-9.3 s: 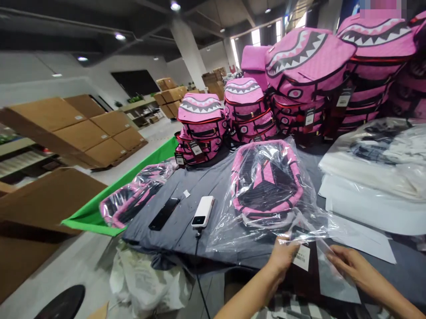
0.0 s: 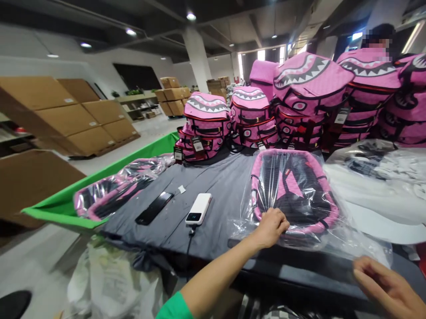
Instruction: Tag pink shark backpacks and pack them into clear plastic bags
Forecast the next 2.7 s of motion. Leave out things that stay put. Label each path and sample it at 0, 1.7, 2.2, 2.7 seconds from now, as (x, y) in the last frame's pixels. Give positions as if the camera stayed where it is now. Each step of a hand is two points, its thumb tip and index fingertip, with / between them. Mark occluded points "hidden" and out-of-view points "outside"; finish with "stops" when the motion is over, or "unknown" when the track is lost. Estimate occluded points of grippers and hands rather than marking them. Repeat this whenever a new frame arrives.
left hand: (286, 224)/(284, 231) (263, 219)/(260, 223) (262, 218)/(264, 220) (264, 218)/(264, 221)

